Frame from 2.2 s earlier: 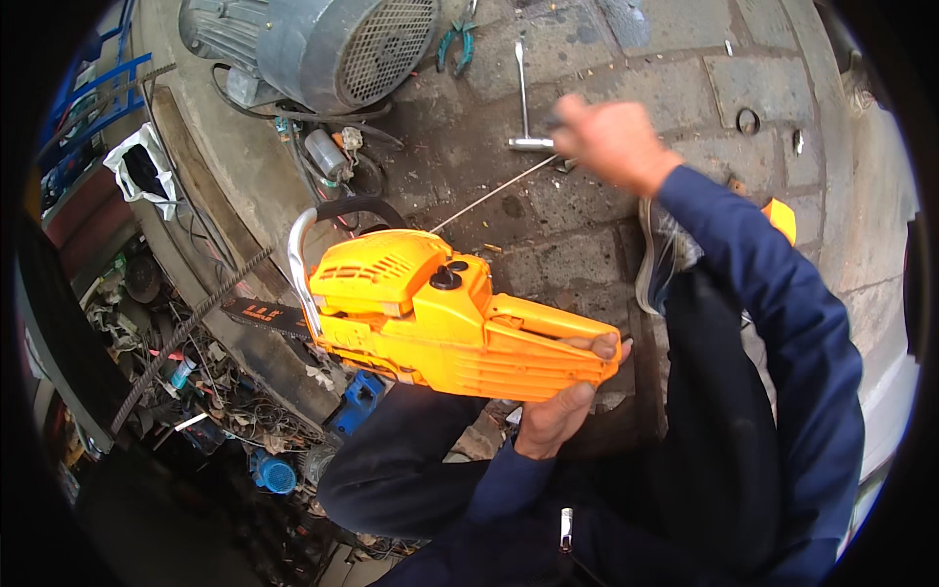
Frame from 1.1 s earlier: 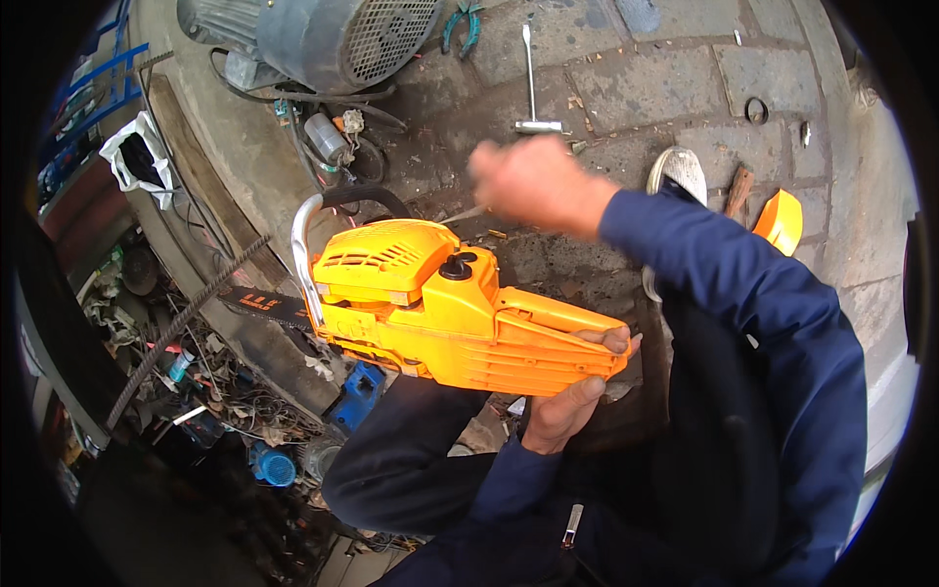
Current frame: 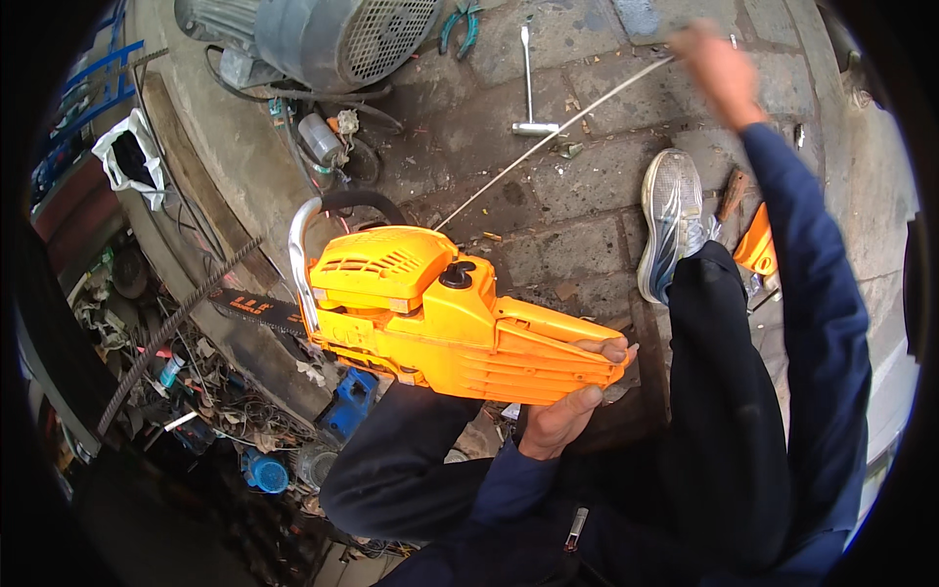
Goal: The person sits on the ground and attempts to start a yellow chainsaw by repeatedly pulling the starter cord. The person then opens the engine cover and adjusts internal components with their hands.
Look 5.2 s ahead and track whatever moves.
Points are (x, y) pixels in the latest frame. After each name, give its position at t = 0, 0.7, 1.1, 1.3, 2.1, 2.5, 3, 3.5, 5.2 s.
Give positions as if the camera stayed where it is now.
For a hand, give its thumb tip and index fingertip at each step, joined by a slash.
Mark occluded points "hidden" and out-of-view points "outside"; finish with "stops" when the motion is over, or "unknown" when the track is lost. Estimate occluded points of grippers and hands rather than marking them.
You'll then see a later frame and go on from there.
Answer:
black starter handle with cord: (687, 44) (647, 58) (730, 44) (644, 55) (480, 191) (715, 37) (704, 46) (540, 115) (475, 197)
left hand: (595, 395)/(601, 342) (594, 394)/(604, 344) (592, 405)/(602, 353) (592, 394)/(598, 343) (580, 406)/(593, 361) (585, 400)/(597, 354) (581, 416)/(599, 374) (582, 416)/(593, 374) (577, 413)/(589, 367)
right hand: (648, 63)/(645, 55) (642, 71)/(648, 59) (713, 44)/(725, 41) (638, 73)/(649, 63) (511, 165)/(516, 152) (685, 39)/(700, 37) (688, 45)/(700, 38) (546, 109)/(562, 92) (518, 155)/(524, 142)

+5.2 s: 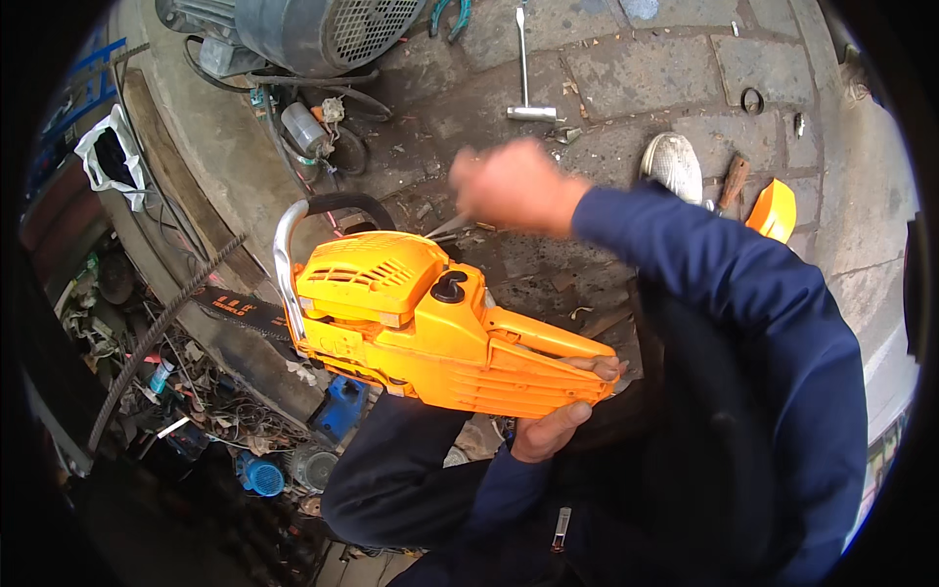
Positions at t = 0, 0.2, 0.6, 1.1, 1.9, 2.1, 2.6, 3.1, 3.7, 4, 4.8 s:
black starter handle with cord: (467, 186) (611, 37) (479, 178) (659, 7) (502, 140) (512, 119) (459, 198) (641, 30) (662, 20) (495, 139) (653, 42)
right hand: (511, 141)/(517, 126) (602, 40)/(613, 25) (493, 180)/(496, 168) outside (513, 142)/(515, 128) (513, 121)/(526, 110) (472, 181)/(478, 169) (633, 41)/(643, 35) (643, 29)/(653, 27) (501, 141)/(514, 133) (651, 44)/(664, 33)

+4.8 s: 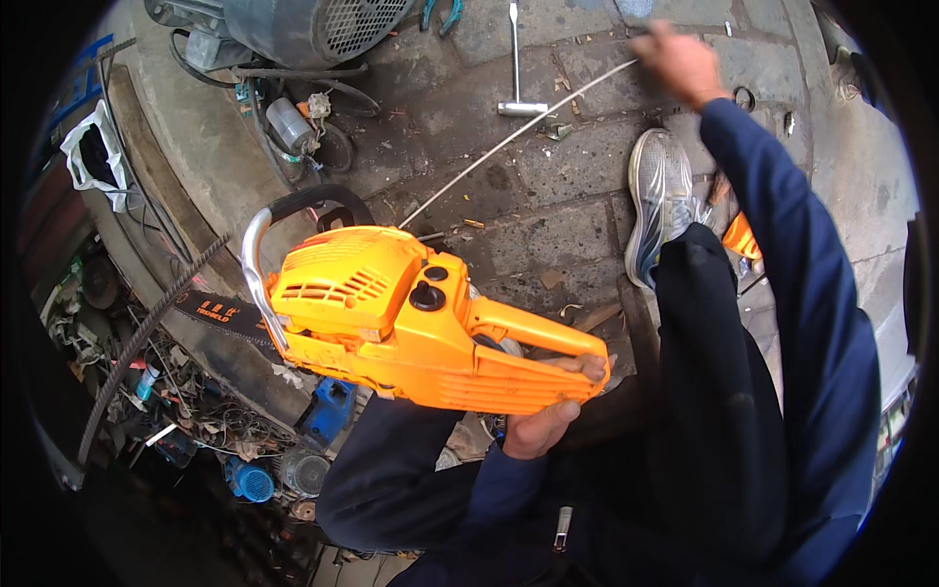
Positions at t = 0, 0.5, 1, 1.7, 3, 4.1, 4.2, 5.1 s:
black starter handle with cord: (641, 40) (489, 129) (469, 176) (435, 211) (451, 205) (736, 36) (662, 30) (447, 198)
left hand: (571, 409)/(582, 364) (568, 403)/(572, 358) (568, 396)/(574, 350) (561, 407)/(569, 363) (562, 399)/(570, 355) (560, 412)/(566, 365) (560, 408)/(565, 359) (556, 401)/(561, 354)
right hand: (640, 41)/(652, 30) (495, 135)/(510, 126) (481, 172)/(488, 163) (450, 218)/(455, 202) (462, 201)/(469, 183) (727, 33)/(743, 36) (648, 41)/(653, 37) (453, 208)/(464, 191)

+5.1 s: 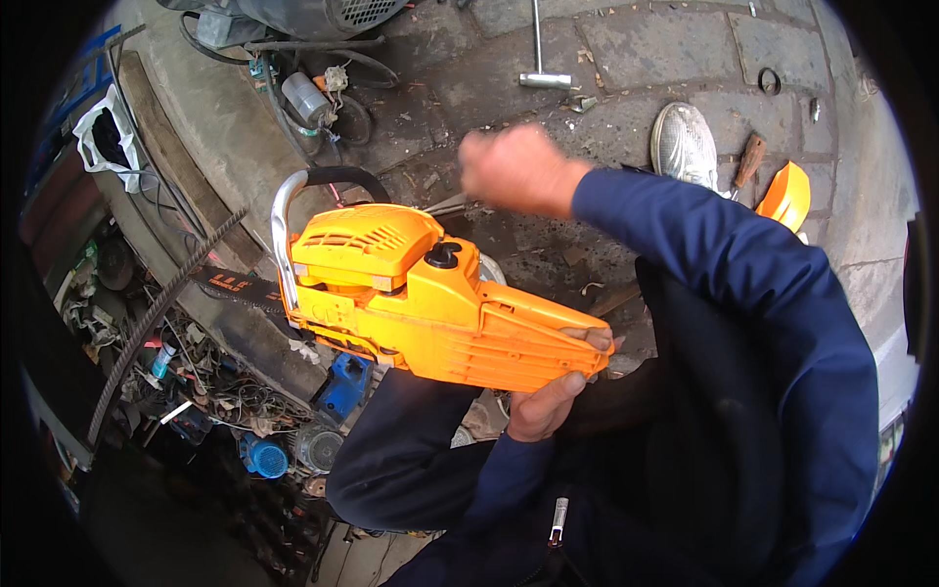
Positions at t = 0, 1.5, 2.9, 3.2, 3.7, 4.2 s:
yellow-orange chainsaw: (412, 295) (407, 304) (398, 305) (407, 299) (418, 281) (423, 269)
black starter handle with cord: (471, 167) (582, 81) (647, 68) (595, 70) (689, 76) (692, 62)
left hand: (577, 383)/(585, 333) (571, 388)/(583, 344) (567, 395)/(576, 348) (569, 381)/(570, 334) (574, 339)/(573, 295) (571, 320)/(566, 279)
right hand: (477, 177)/(489, 161) (578, 87)/(591, 84) (643, 66)/(657, 63) (590, 75)/(603, 72) (677, 71)/(697, 75) (682, 57)/(703, 62)

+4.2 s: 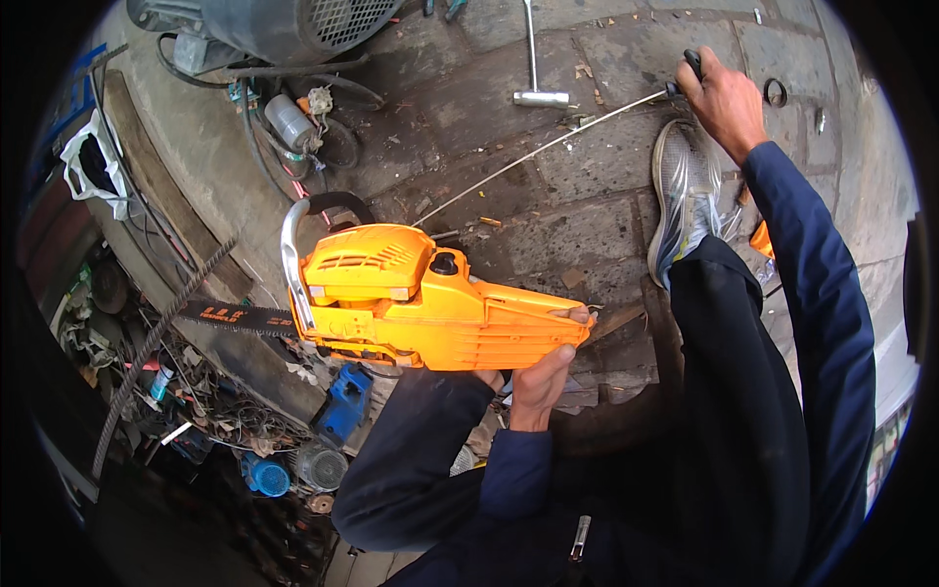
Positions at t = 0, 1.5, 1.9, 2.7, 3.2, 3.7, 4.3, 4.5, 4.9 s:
black starter handle with cord: (690, 70) (691, 101) (508, 165) (840, 125) (534, 114) (560, 113) (783, 90) (575, 99) (467, 213)
left hand: (571, 350)/(564, 308) (568, 349)/(557, 308) (569, 349)/(558, 308) (559, 365)/(557, 331) (556, 360)/(550, 324) (552, 355)/(545, 318) (549, 360)/(546, 324) (549, 353)/(544, 317) (552, 349)/(552, 311)
right hand: (680, 66)/(701, 70) (681, 95)/(702, 100) (512, 169)/(526, 160) (831, 113)/(839, 113) (535, 119)/(551, 110) (559, 122)/(566, 114) (772, 89)/(786, 86) (576, 101)/(589, 92) (452, 218)/(479, 216)

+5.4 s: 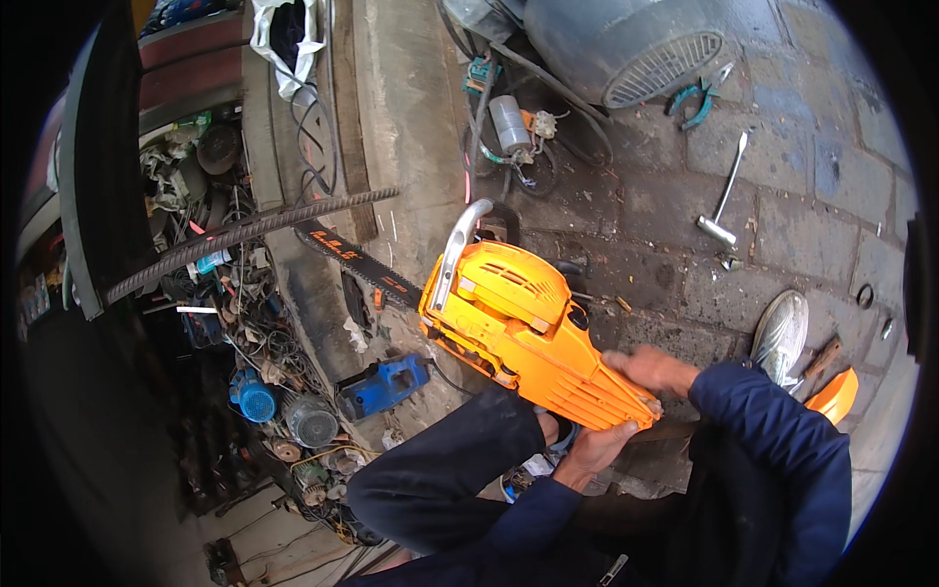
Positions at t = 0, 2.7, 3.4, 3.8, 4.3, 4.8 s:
yellow-orange chainsaw: (528, 340) (852, 376) (909, 251) (890, 227) (854, 193) (836, 198)
black starter handle with cord: hidden (909, 284) hidden hidden (817, 239) (782, 217)
left hand: (632, 424)/(643, 396) (849, 483)/(838, 440) unknown
right hand: (606, 355)/(627, 367) (875, 388)/(884, 377) (874, 366)/(871, 366) (870, 346)/(869, 350) (833, 331)/(841, 338) (822, 325)/(836, 331)

